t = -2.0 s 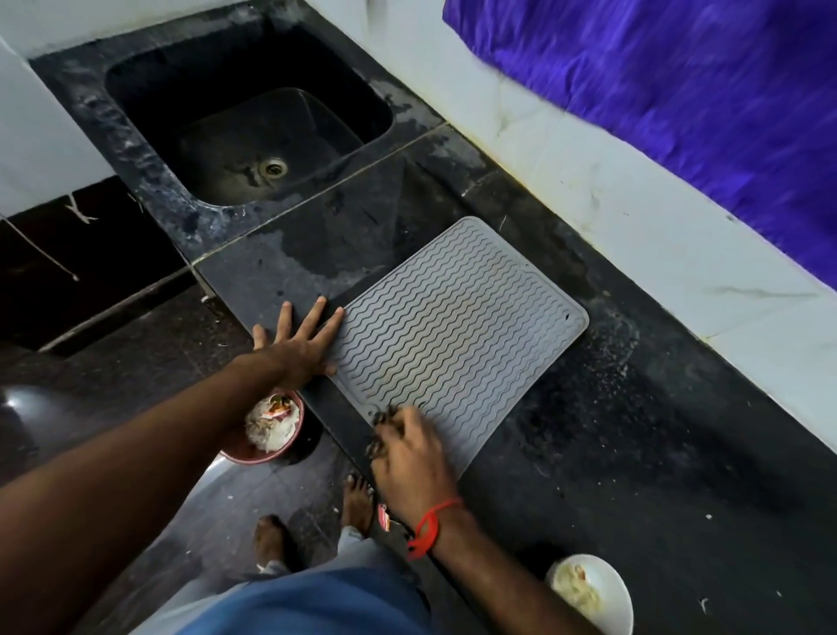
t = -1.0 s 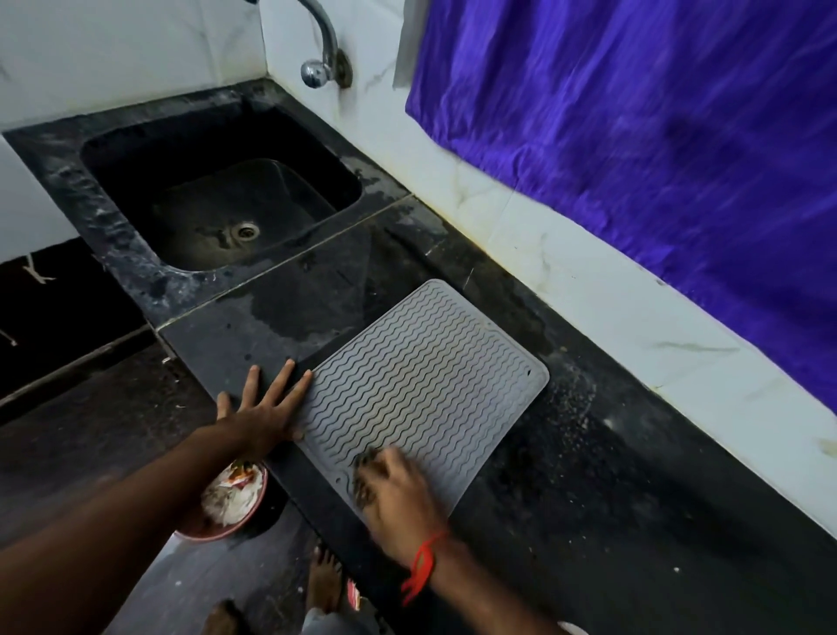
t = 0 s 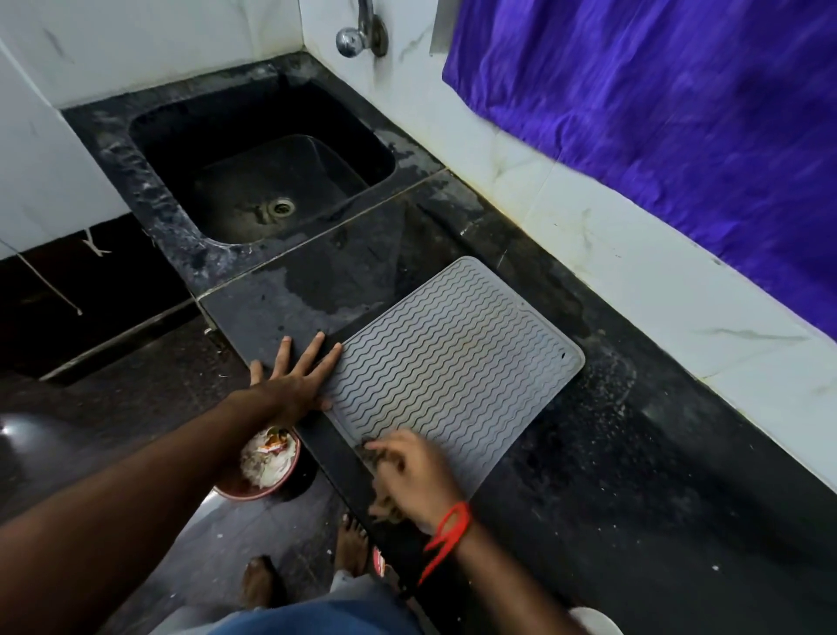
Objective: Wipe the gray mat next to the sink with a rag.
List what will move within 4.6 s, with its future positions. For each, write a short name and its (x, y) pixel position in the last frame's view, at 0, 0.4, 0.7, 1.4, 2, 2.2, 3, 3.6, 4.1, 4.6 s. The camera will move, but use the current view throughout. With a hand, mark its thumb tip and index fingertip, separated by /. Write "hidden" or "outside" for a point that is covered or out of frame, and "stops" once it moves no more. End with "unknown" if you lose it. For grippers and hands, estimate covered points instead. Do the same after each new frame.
brown checkered rag: (383, 482) (525, 335) (397, 457) (437, 450) (474, 433) (408, 515) (456, 452) (498, 365) (518, 321) (399, 506)
right hand: (386, 462)/(368, 450) (525, 349)/(522, 332) (393, 487)/(382, 454) (433, 474)/(427, 445) (474, 453)/(472, 439) (408, 525)/(406, 528) (450, 418)/(456, 436) (494, 369)/(493, 365) (516, 333)/(518, 323) (394, 479)/(395, 489)

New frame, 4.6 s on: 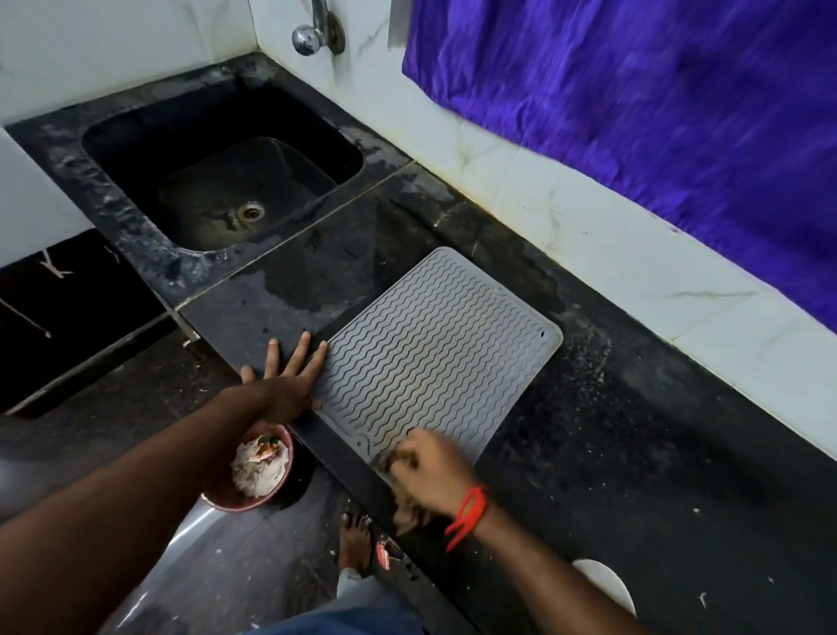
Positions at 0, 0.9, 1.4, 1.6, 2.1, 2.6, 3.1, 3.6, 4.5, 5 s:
brown checkered rag: (402, 487) (443, 452) (527, 348) (532, 330) (478, 473) (538, 356) (526, 308) (506, 306) (475, 307) (363, 411)
right hand: (394, 462)/(396, 472) (449, 467)/(440, 452) (531, 352)/(521, 341) (534, 344)/(531, 326) (463, 439)/(456, 432) (538, 368)/(540, 360) (530, 308)/(524, 301) (504, 296)/(500, 295) (475, 304)/(469, 293) (356, 430)/(356, 410)

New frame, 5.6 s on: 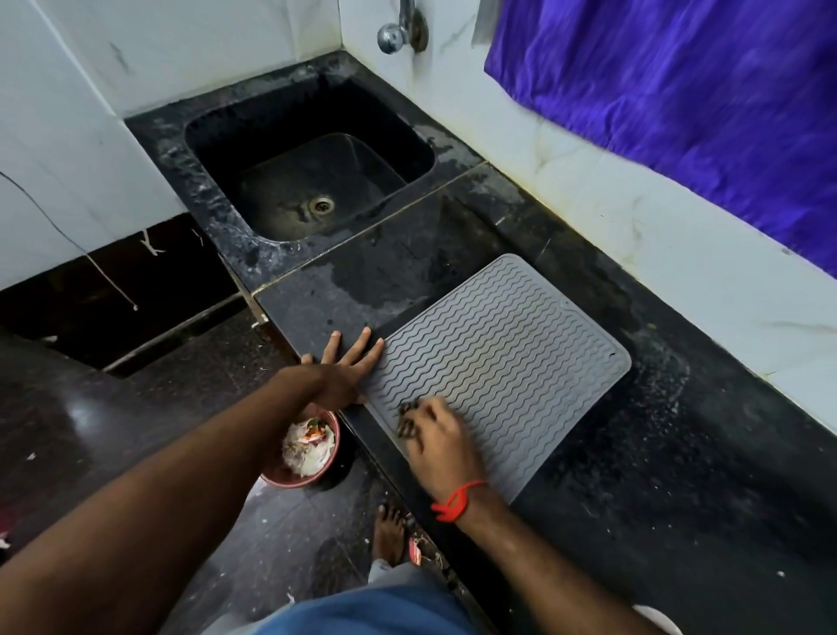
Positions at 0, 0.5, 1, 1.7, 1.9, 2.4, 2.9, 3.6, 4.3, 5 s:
brown checkered rag: (409, 418) (431, 382) (432, 400) (421, 376) (395, 405) (486, 452) (448, 394) (418, 411) (428, 421) (456, 414)
right hand: (409, 436)/(406, 419) (428, 388)/(428, 377) (431, 393)/(433, 405) (419, 379)/(417, 385) (399, 414)/(398, 405) (472, 432)/(455, 421) (436, 406)/(454, 377) (410, 410)/(411, 392) (424, 417)/(421, 405) (462, 393)/(462, 386)

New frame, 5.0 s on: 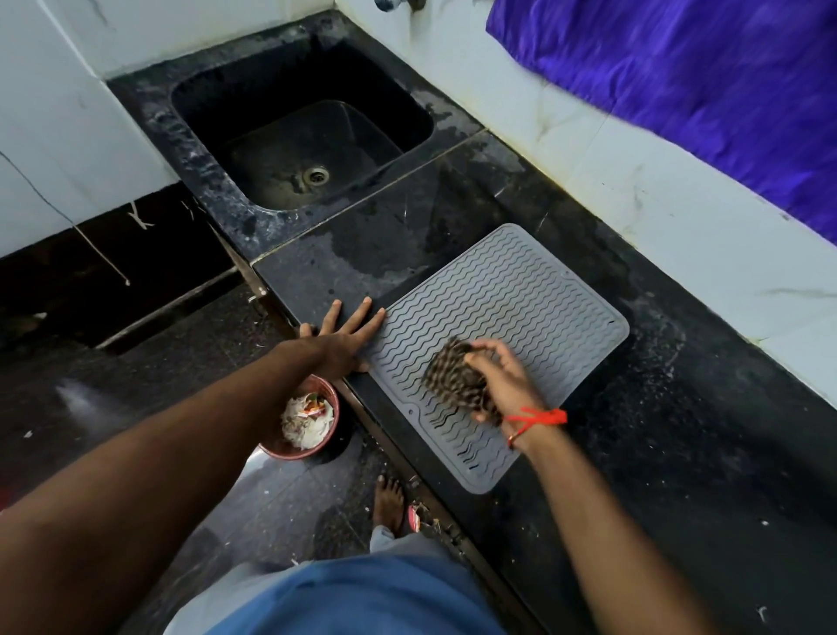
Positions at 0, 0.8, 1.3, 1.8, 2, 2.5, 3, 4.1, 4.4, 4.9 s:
brown checkered rag: (460, 378) (457, 375) (444, 351) (404, 392) (467, 296) (369, 374) (388, 318) (500, 238) (508, 244) (466, 277)
left hand: (364, 371)/(383, 314) (364, 371)/(383, 314) (365, 371)/(381, 313) (363, 370)/(378, 309) (363, 366)/(359, 301) (360, 360)/(348, 298) (323, 352)/(338, 292) (375, 345)/(353, 301) (375, 350)/(353, 302) (375, 358)/(351, 302)
right hand: (466, 358)/(467, 351) (452, 390)/(449, 365) (445, 347)/(446, 328) (400, 389)/(397, 389) (464, 288)/(469, 275) (365, 379)/(370, 386) (376, 324)/(382, 332) (511, 250)/(488, 238) (507, 257)/(490, 245) (479, 290)/(455, 286)

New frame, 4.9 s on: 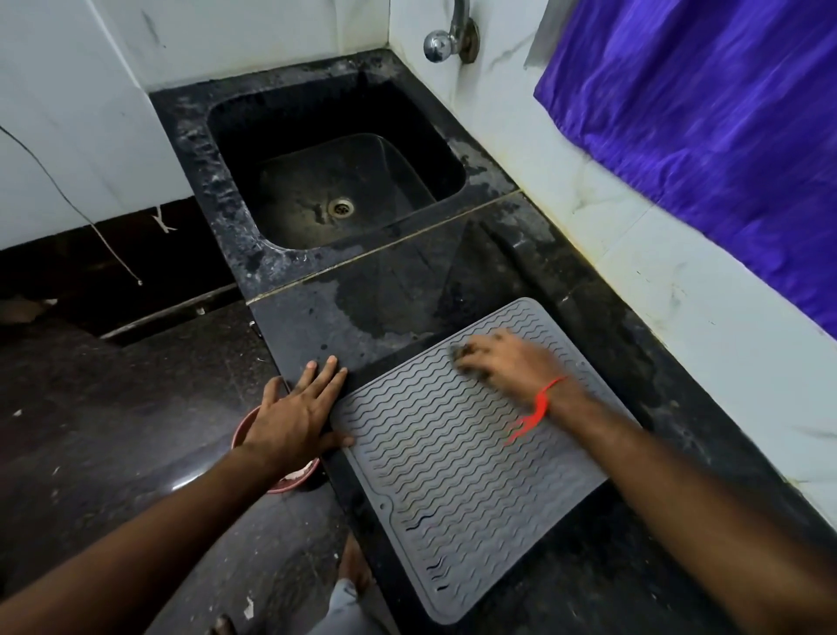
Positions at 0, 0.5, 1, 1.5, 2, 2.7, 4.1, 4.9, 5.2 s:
brown checkered rag: (471, 357) (399, 409) (562, 342) (377, 478) (570, 359) (549, 381) (570, 428) (600, 415) (504, 486)
right hand: (483, 374)/(457, 364) (411, 423)/(381, 405) (574, 357)/(546, 338) (397, 491)/(366, 482) (572, 370)/(555, 355) (565, 393)/(536, 372) (560, 450)/(557, 417) (607, 431)/(607, 408) (496, 516)/(491, 481)

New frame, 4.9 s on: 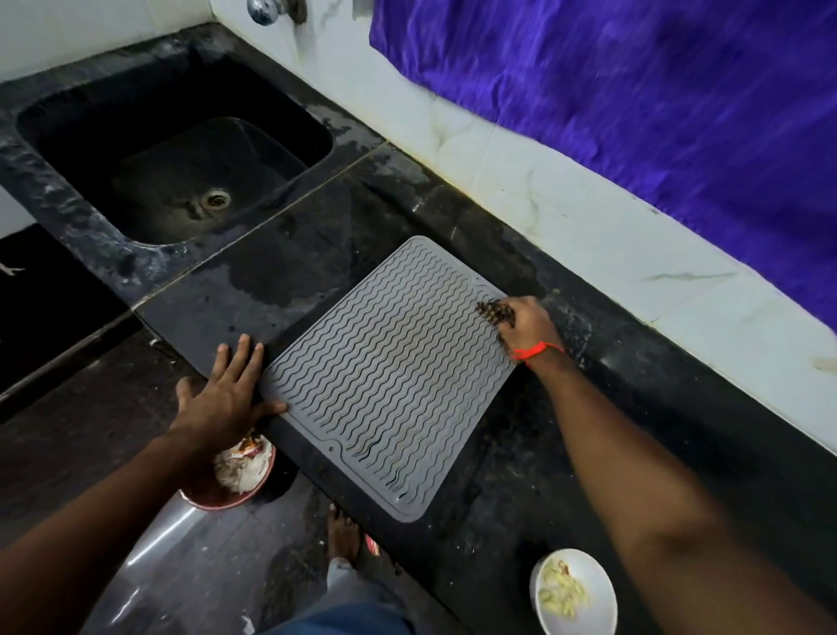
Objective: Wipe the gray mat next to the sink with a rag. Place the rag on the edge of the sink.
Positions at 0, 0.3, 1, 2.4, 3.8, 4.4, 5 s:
brown checkered rag: (498, 316) (432, 394) (533, 324) (578, 445) (569, 451) (412, 240) (368, 135)
left hand: (287, 403)/(258, 343) (285, 406)/(257, 346) (286, 405)/(258, 346) (283, 403)/(259, 344) (277, 402)/(279, 334) (380, 250)/(394, 276) (361, 135)/(349, 129)
right hand: (506, 326)/(503, 308) (431, 420)/(421, 395) (532, 337)/(535, 326) (577, 447)/(597, 425) (558, 438)/(597, 460) (413, 224)/(415, 219) (380, 147)/(382, 150)

